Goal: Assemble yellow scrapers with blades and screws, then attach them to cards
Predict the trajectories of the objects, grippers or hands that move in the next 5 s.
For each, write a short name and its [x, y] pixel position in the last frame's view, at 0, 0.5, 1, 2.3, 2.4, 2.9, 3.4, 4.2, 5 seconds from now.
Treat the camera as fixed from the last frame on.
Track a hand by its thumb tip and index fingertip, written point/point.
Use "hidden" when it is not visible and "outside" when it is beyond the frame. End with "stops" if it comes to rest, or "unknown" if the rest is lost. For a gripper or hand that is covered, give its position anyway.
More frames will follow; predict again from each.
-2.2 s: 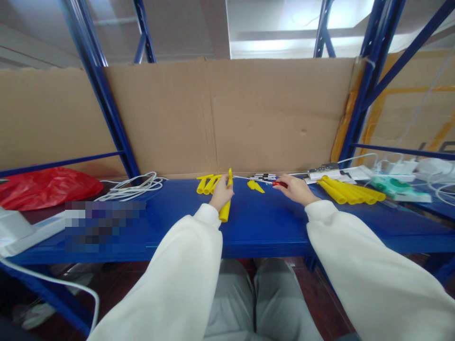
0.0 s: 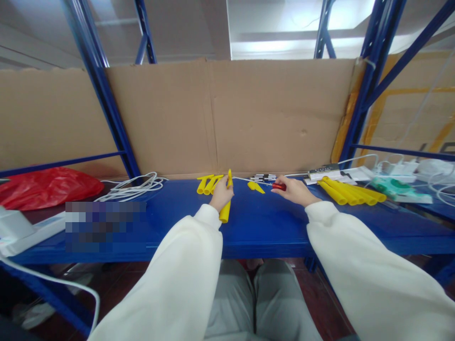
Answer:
yellow scraper: [227, 204] [227, 205] [228, 203] [236, 202] stops
red-handled screwdriver: [273, 186] [274, 184] [275, 187] [276, 194] stops
black and white backing card: [264, 177] [264, 177] [264, 177] [264, 177] [264, 177] [264, 177] [264, 177] [264, 155] [285, 164]
left hand: [232, 185]/[232, 176] [232, 187]/[234, 178] [232, 184]/[232, 173] [234, 191]/[236, 187] [233, 191]/[236, 187] [232, 191]/[237, 187] [233, 191]/[238, 188] [220, 185]/[224, 177] [231, 191]/[231, 193]
right hand: [273, 188]/[274, 185] [275, 187]/[274, 185] [274, 190]/[277, 191] [281, 198]/[278, 191] [281, 197]/[278, 190] [281, 182]/[276, 181] [270, 172]/[270, 173] [271, 157]/[277, 155] [284, 172]/[285, 169]

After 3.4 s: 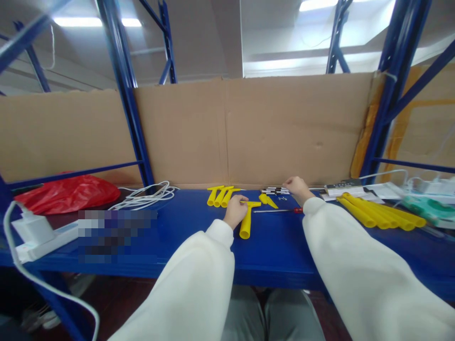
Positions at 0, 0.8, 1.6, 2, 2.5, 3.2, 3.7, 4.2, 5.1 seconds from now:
yellow scraper: [247, 218] [248, 219] [246, 217] [241, 207] [234, 198] [232, 198] [240, 199] [247, 201] [269, 212]
black and white backing card: [276, 189] [278, 167] [300, 178] [291, 178] [272, 193] [253, 201] [253, 201] [253, 199] [257, 194]
left hand: [244, 204]/[249, 201] [231, 198]/[235, 189] [242, 204]/[242, 206] [247, 203]/[247, 205] [234, 193]/[236, 191] [237, 186]/[236, 187] [243, 188]/[243, 190] stops
right hand: [283, 185]/[283, 186] [284, 170]/[290, 167] [299, 186]/[300, 182] [299, 182]/[301, 181] [278, 188]/[277, 187] [264, 199]/[264, 198] [262, 199]/[264, 198] [262, 198]/[264, 197] [266, 193]/[268, 192]

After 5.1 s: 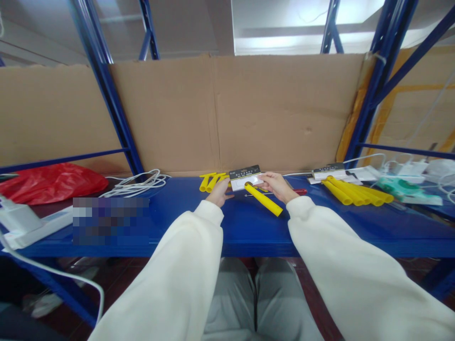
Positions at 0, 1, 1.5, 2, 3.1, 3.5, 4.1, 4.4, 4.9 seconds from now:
yellow scraper: [259, 195] [262, 193] [256, 198] [248, 201] [248, 199] [250, 200] [264, 197] stops
left hand: [232, 176]/[234, 178] [258, 195]/[255, 179] [255, 190]/[247, 180] [254, 192]/[248, 177] [255, 193]/[245, 171] [258, 199]/[248, 171] [250, 197]/[247, 173] [250, 195]/[245, 172] [249, 195]/[243, 173]
right hand: [256, 178]/[258, 176] [262, 172]/[263, 173] [257, 176]/[257, 176] [258, 175]/[265, 177] [245, 186]/[245, 181] [246, 190]/[248, 183] [251, 189]/[250, 180] stops

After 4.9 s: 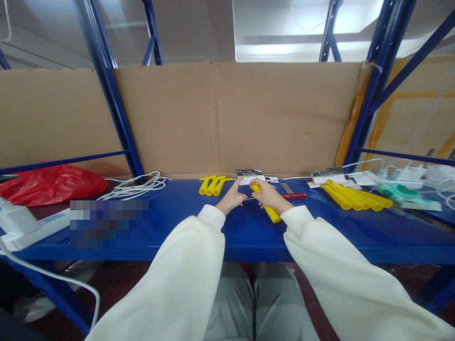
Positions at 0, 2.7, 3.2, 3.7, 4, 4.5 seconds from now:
yellow scraper: [264, 201] hidden [357, 191] stops
black and white backing card: [251, 176] hidden [341, 172] stops
left hand: [249, 198]/[243, 176] [245, 199]/[252, 196] [241, 195]/[249, 195] [205, 187]/[202, 184] [205, 187]/[201, 184] unknown

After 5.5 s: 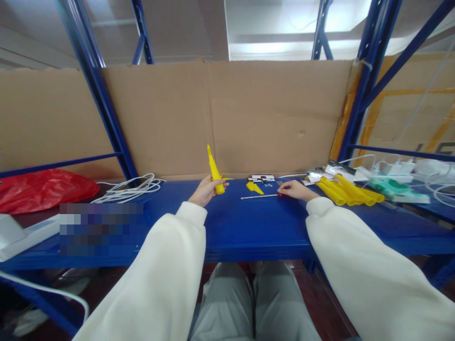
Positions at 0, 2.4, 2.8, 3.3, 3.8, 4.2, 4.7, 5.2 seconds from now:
yellow scraper handle: [215, 174] [228, 197] stops
metal scraper blade: [281, 186] [281, 186] [281, 184] [279, 188] [279, 187] [246, 190] stops
left hand: [226, 181]/[221, 175] [235, 199]/[236, 196] [236, 198]/[235, 196] [236, 199]/[236, 195] [238, 200]/[238, 194] [238, 198]/[238, 194] stops

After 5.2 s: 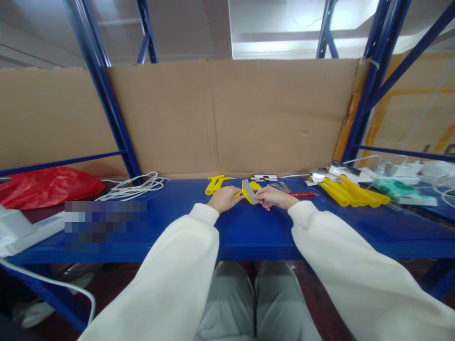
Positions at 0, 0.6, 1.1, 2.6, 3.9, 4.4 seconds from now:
metal scraper blade: [250, 191] [250, 190] [250, 189] [259, 196] [249, 197] [250, 198]
left hand: [243, 196]/[242, 195] [244, 196]/[243, 192] [241, 194]/[241, 189] [247, 200]/[257, 194] [240, 200]/[247, 196] [240, 200]/[247, 196]
right hand: [249, 197]/[258, 200] [249, 194]/[260, 198] [251, 195]/[259, 197] [255, 190]/[257, 192] [267, 190]/[265, 195] [262, 191]/[263, 192]

